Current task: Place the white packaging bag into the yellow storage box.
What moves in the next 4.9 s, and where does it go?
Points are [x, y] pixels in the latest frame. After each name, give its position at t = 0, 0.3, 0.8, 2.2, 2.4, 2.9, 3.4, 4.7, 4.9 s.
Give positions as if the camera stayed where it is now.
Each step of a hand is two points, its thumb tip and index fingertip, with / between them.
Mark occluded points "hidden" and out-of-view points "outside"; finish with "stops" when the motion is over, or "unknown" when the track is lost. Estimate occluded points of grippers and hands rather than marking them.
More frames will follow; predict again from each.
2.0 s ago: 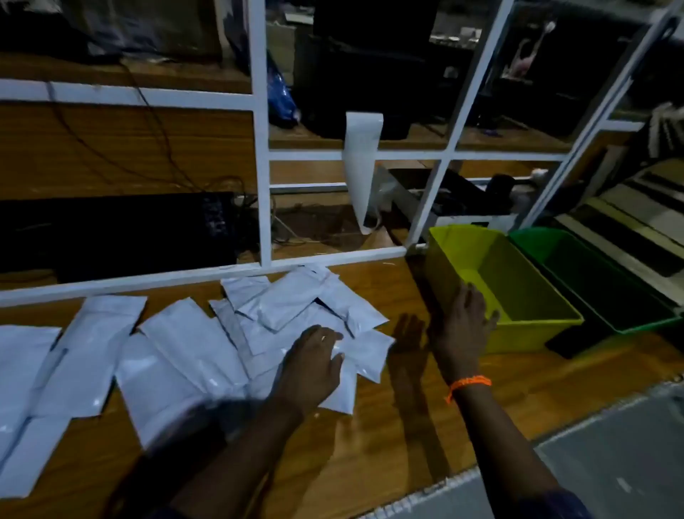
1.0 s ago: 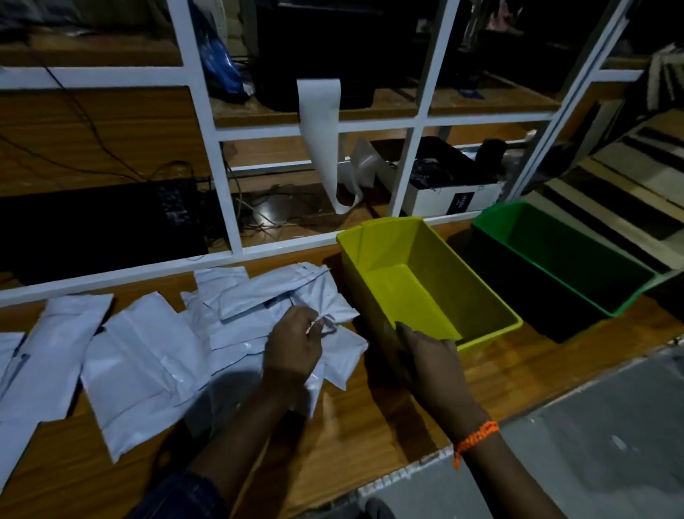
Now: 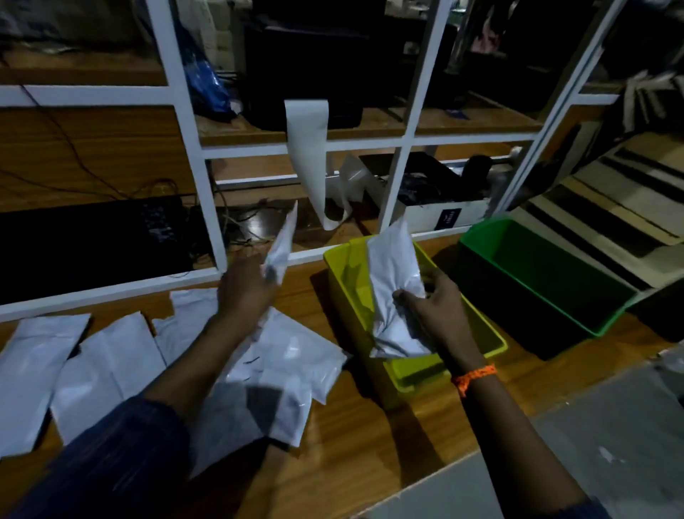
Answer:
white packaging bag: [395, 289] [394, 278] [393, 354] [361, 333] stops
white packaging bag: [279, 248] [362, 248] [368, 312] hidden hidden hidden hidden hidden hidden
white packaging bag: [196, 312] [196, 312] [196, 312] [202, 318] [201, 306] [315, 239] [385, 306] [370, 316] [370, 316]
white packaging bag: [307, 353] [307, 353] [307, 353] [262, 343] [262, 339] [339, 230] [400, 289] [380, 327] [380, 327]
white packaging bag: [171, 337] [171, 337] [171, 337] [171, 337] [171, 337] [171, 337] [171, 337] [182, 348] [174, 345]
white packaging bag: hidden hidden hidden [223, 394] [223, 394] [223, 394] [223, 394] [223, 394] [209, 411]
left hand: [272, 270]/[267, 268] [386, 271]/[354, 234] [378, 297]/[379, 296] [219, 350]/[164, 340] [213, 346]/[194, 334] [357, 294]/[345, 252] [407, 336]/[395, 328] [226, 363]/[179, 353] [200, 382]/[171, 370]
right hand: [395, 291]/[410, 277] [398, 289]/[405, 271] [364, 347]/[386, 343] [278, 365]/[303, 341] [269, 356]/[293, 355] [335, 230]/[347, 259] [402, 306]/[408, 298] [246, 326]/[249, 315] [225, 398]/[249, 400]

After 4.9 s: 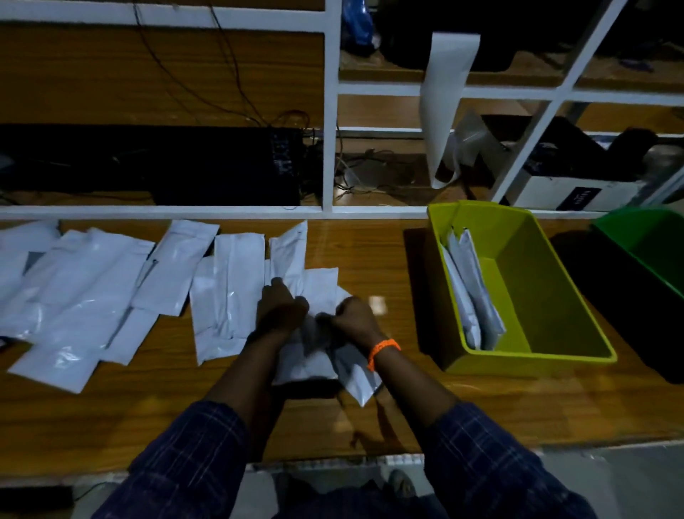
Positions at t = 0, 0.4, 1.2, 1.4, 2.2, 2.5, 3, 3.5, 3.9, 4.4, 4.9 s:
white packaging bag: [287, 262] [300, 241] [514, 263] [498, 264] [490, 297] [490, 297] [490, 297] [490, 297] hidden hidden hidden
white packaging bag: [314, 321] [329, 292] [479, 274] [507, 271] [505, 298] [505, 298] [505, 298] [505, 298] hidden hidden hidden
white packaging bag: [239, 285] [239, 285] [239, 285] [239, 285] [239, 285] [232, 277] [259, 282] [353, 300] [515, 226] [520, 247] [487, 288]
white packaging bag: [358, 369] [358, 369] [358, 369] [358, 369] [358, 369] [334, 326] [351, 315] [375, 310] [560, 251] [562, 239] [519, 283]
left hand: [301, 299]/[279, 284] [295, 267]/[290, 254] [521, 296]/[502, 262] [509, 299]/[499, 297] [315, 295]/[312, 288] [273, 293]/[236, 295] [263, 308]/[247, 305] [362, 304]/[339, 269] [529, 229]/[546, 224] [511, 313]/[504, 302] [489, 300]/[485, 302]
right hand: [320, 318]/[341, 325] [330, 278]/[346, 294] unknown

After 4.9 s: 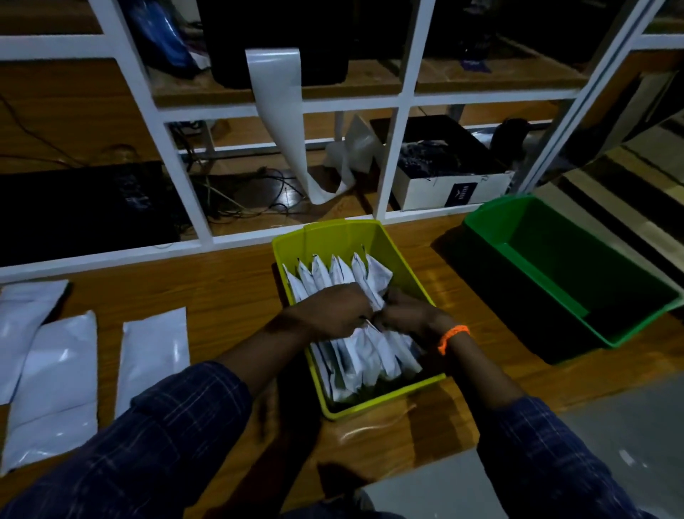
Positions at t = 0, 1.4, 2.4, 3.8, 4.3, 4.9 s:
white packaging bag: [53, 391] [53, 391] [53, 391] [53, 391] [53, 391] [90, 390]
white packaging bag: [153, 358] [153, 358] [153, 358] [153, 358] [153, 358] [167, 377]
left hand: [363, 321]/[362, 323] [334, 337]/[333, 338] [334, 302]/[319, 314] [350, 266]/[344, 273] [172, 317]/[180, 305] [101, 398]/[76, 390]
right hand: [379, 328]/[374, 317] [336, 308]/[346, 312] [341, 321]/[355, 331] [354, 313]/[376, 314] [180, 332]/[186, 315] [158, 400]/[188, 375]

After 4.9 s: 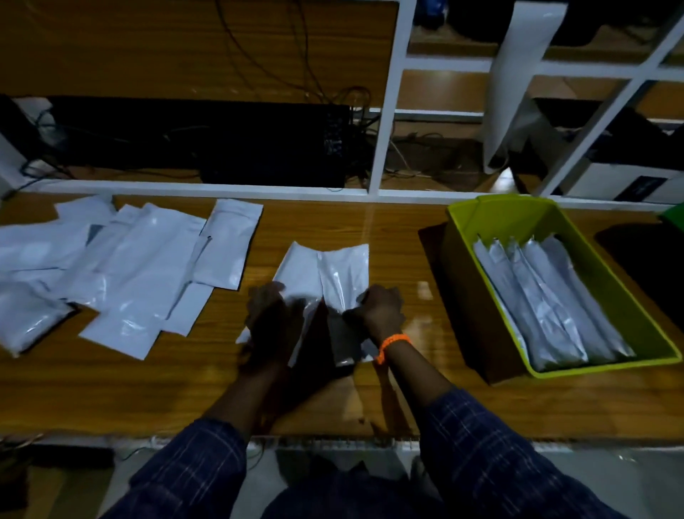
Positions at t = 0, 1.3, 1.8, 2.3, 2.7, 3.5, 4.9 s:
yellow storage box: [554, 289] [554, 289] [554, 289] [554, 289] [554, 289] [554, 289] [488, 262]
white packaging bag: [289, 294] [672, 271] [564, 270] [544, 266] [545, 279] [534, 272] hidden
white packaging bag: [347, 300] outside [590, 266] [567, 262] [562, 278] [554, 268] hidden
left hand: [305, 301]/[283, 291] [595, 302]/[574, 303] [566, 308]/[552, 307] [541, 321]/[548, 317] [541, 301]/[524, 289] [528, 251]/[492, 246] [428, 265]/[430, 226]
right hand: [344, 316]/[364, 303] [683, 269]/outside [594, 276]/[590, 264] [579, 293]/[582, 300] [559, 314]/[568, 291] [547, 282]/[549, 272] [555, 286]/[545, 268]

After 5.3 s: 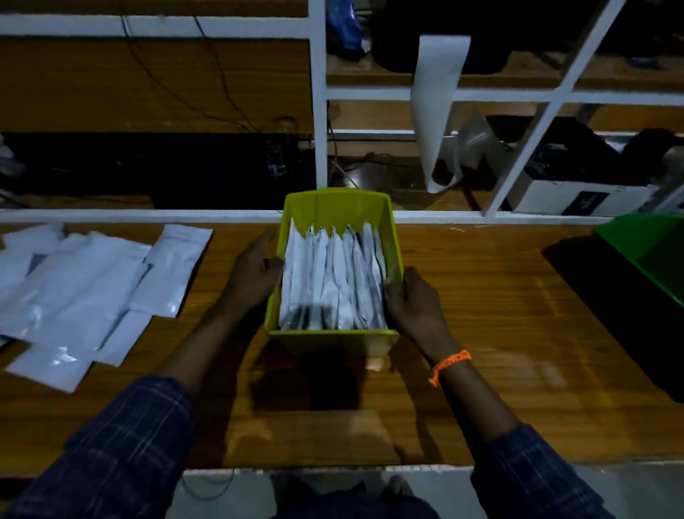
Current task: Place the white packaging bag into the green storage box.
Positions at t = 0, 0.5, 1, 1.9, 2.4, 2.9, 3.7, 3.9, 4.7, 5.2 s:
yellow storage box: [335, 273] [339, 271] [339, 271] [357, 271] [518, 287] [598, 271] stops
green storage box: [647, 262] [647, 262] outside [527, 265] outside [589, 481] [332, 287] [325, 294] stops
white packaging bag: [172, 270] [172, 270] [172, 270] [172, 270] [172, 270] [172, 270] [172, 270] [172, 270] [167, 275] [200, 278]
white packaging bag: [85, 308] [85, 308] [85, 308] [85, 308] [85, 308] [85, 308] [85, 308] [85, 308] [103, 284] [153, 261]
left hand: [281, 257]/[278, 231] [535, 328]/[535, 301] [527, 322]/[537, 294] [317, 300]/[302, 250] [507, 307]/[473, 262] [453, 306]/[457, 310] [267, 279]/[274, 276] [181, 313]/[193, 309] [74, 312]/[77, 327] [123, 287]/[111, 292]
right hand: [389, 277]/[395, 274] [590, 323]/[621, 302] [564, 341]/[567, 321] [467, 308]/[474, 291] outside outside [256, 343]/[281, 334] [199, 336]/[209, 311] [150, 298]/[172, 290] [196, 274]/[215, 276]

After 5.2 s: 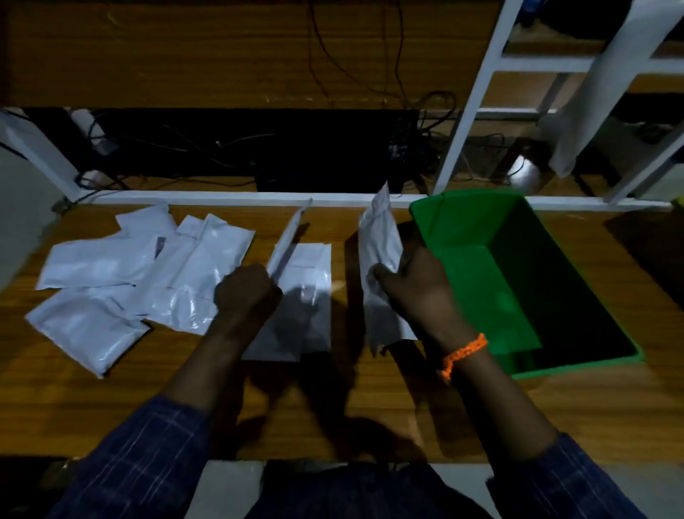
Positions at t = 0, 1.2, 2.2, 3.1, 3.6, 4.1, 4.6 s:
white packaging bag: [382, 270] [462, 300] [451, 317] [451, 317] [451, 317] [451, 317] hidden
white packaging bag: [284, 248] [441, 286] hidden hidden hidden hidden hidden
white packaging bag: [205, 273] [205, 273] [205, 273] [235, 255] [482, 229] [467, 290] [462, 307]
white packaging bag: [297, 305] [297, 305] [297, 305] [297, 278] [525, 222] [493, 298] [474, 303]
left hand: [274, 275]/[259, 280] [485, 329]/[469, 326] [329, 284]/[331, 270] [247, 279]/[224, 260] [498, 239]/[461, 183] [500, 303]/[486, 295] [456, 298]/[441, 280]
right hand: [376, 265]/[397, 268] [472, 322]/[465, 317] [442, 215]/[444, 205] [307, 279]/[312, 280] [534, 225]/[542, 231] [499, 303]/[508, 311] [468, 286]/[471, 321]

